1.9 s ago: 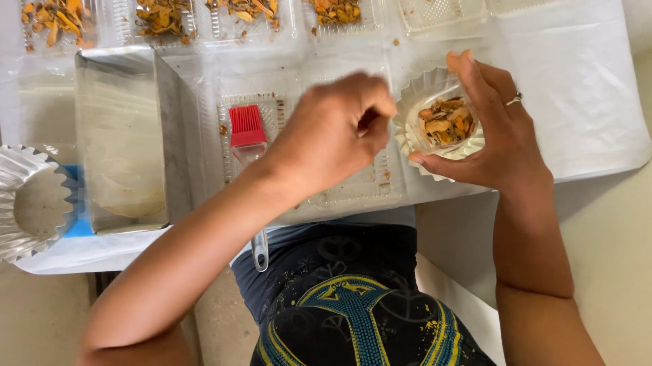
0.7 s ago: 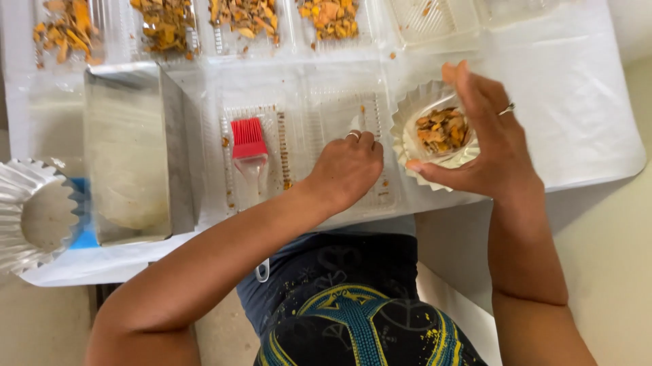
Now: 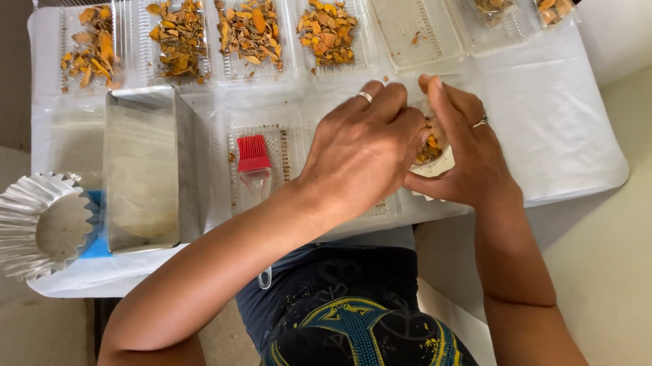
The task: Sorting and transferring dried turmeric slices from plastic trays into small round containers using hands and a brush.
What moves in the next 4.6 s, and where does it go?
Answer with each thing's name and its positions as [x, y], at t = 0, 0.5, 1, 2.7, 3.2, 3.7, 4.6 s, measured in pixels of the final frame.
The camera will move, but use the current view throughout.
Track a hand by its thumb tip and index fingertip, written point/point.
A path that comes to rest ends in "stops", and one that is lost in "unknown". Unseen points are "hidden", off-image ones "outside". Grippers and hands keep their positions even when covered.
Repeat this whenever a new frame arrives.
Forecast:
small zip bag of turmeric slices: [431, 144] [419, 149] [405, 144] [390, 252] [362, 249] [355, 252] [376, 282]
left hand: [397, 129]/[398, 141] [407, 171]/[412, 144] [380, 181]/[381, 132] [338, 248]/[312, 268] [347, 238]/[344, 242] [347, 252]/[309, 267] [341, 281]/[302, 298]
right hand: [395, 168]/[440, 86] [380, 187]/[453, 81] [448, 142]/[419, 101] [424, 262]/[405, 238] [397, 259]/[382, 245] [385, 252]/[388, 233] [416, 270]/[420, 250]

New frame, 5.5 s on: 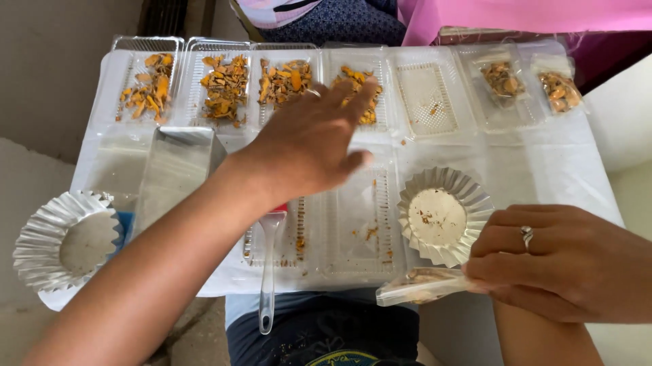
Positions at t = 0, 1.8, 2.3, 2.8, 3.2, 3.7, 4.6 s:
small zip bag of turmeric slices: [426, 285] [497, 91] [578, 186] [546, 186] stops
right hand: [487, 288]/[469, 276] [576, 69]/[555, 82] [597, 129]/[595, 134] [585, 110]/[596, 93] [460, 237]/[445, 198] [467, 299]/[429, 227] [399, 163]/[395, 146]

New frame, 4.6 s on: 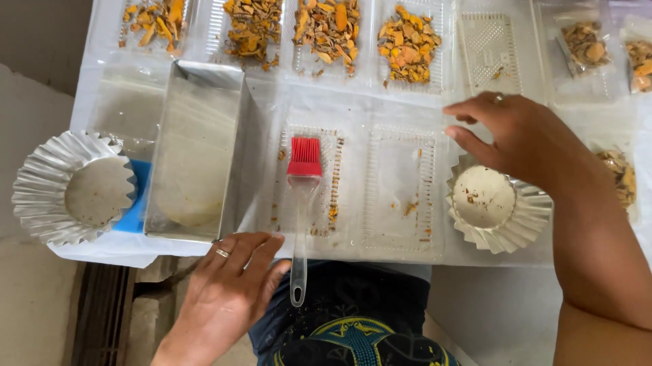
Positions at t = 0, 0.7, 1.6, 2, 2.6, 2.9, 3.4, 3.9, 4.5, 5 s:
small zip bag of brownish turmeric slices: [583, 45] [583, 45] [576, 43] [605, 90] outside stops
left hand: [289, 269]/[282, 241] [286, 264]/[313, 243] [290, 253]/[307, 241] [296, 253]/[306, 240] [267, 258]/[303, 230] [274, 257]/[312, 237] [285, 248]/[316, 241] [291, 263]/[308, 237] [276, 257]/[306, 238] [279, 259]/[307, 241]
right hand: [457, 134]/[451, 113] [478, 251]/[470, 239] [553, 67]/[588, 64] unknown

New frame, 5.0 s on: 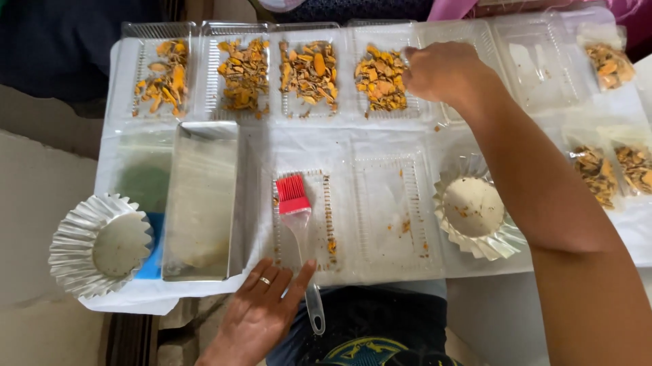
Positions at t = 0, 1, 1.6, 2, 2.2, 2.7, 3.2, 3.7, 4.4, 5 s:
red silicone brush with clear handle: [301, 242] [301, 242] [305, 272] [311, 282] [344, 267] [478, 82] [472, 93] stops
empty clear clamshell tray with crumbs: [346, 211] [346, 211] [339, 233] [347, 238] [402, 213] [519, 64] [523, 69] [512, 70] stops
clear clamshell tray of turmeric slices: [345, 74] [345, 74] [345, 74] [345, 74] [345, 74] [345, 74] [345, 74] [346, 80] [342, 161] [340, 197]
left hand: [286, 285]/[310, 264] [294, 276]/[324, 261] [283, 295]/[317, 290] [309, 321]/[323, 311] [340, 296]/[360, 290] [463, 105]/[480, 99] [445, 132]/[460, 94] [340, 138]/[356, 113] [335, 224]/[350, 203] [316, 280]/[343, 250]
right hand: [412, 70]/[415, 64] [408, 167]/[394, 124] [405, 291]/[400, 270] [435, 299]/[427, 287] [490, 280]/[482, 262] [591, 107]/[580, 101] [600, 114]/[581, 107] [515, 195]/[508, 165] [516, 257]/[517, 212] [499, 249]/[499, 226]

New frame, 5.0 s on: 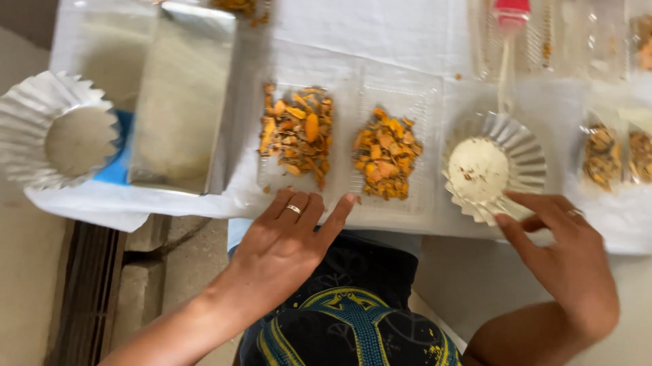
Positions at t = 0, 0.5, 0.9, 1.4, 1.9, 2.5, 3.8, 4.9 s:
red silicone brush with clear handle: [508, 49] [508, 49] [508, 49] [542, 52] [336, 194] [243, 220] [293, 170] [305, 160]
left hand: [312, 223]/[347, 196] [324, 217]/[350, 201] [329, 219]/[337, 198] [362, 194]/[373, 168] [342, 183]/[353, 157] [256, 253]/[254, 226] [280, 172]/[307, 145] [499, 52]/[486, 42]
right hand: [500, 221]/[505, 199] [541, 122]/[552, 107] [514, 91]/[520, 69] [553, 127]/[541, 129] [362, 308]/[368, 254] [370, 22]/[381, 40] [480, 1]/[498, 15] [646, 73]/[649, 69]

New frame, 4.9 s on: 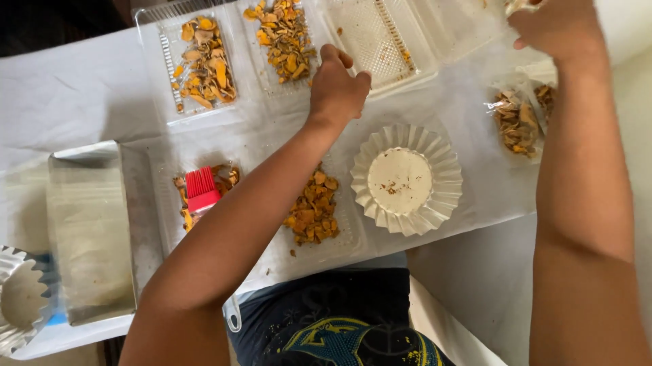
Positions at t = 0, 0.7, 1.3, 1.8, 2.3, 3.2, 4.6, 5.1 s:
small zip bag of turmeric slices: [514, 120] [514, 120] [514, 120] [514, 120] [514, 120] [451, 58] hidden hidden
small zip bag of brownish turmeric slices: [546, 100] [546, 100] [546, 100] [546, 100] [546, 100] outside hidden hidden
small zip bag of orange turmeric slices: [522, 6] hidden hidden hidden outside outside [210, 33] [67, 98]
empty clear clamshell tray with crumbs: [423, 30] [222, 8] [43, 91] [69, 90] stops
left hand: [363, 71]/[348, 67] [88, 73]/[115, 86] outside unknown
right hand: [526, 25]/[529, 19] outside [105, 95]/[106, 73] unknown

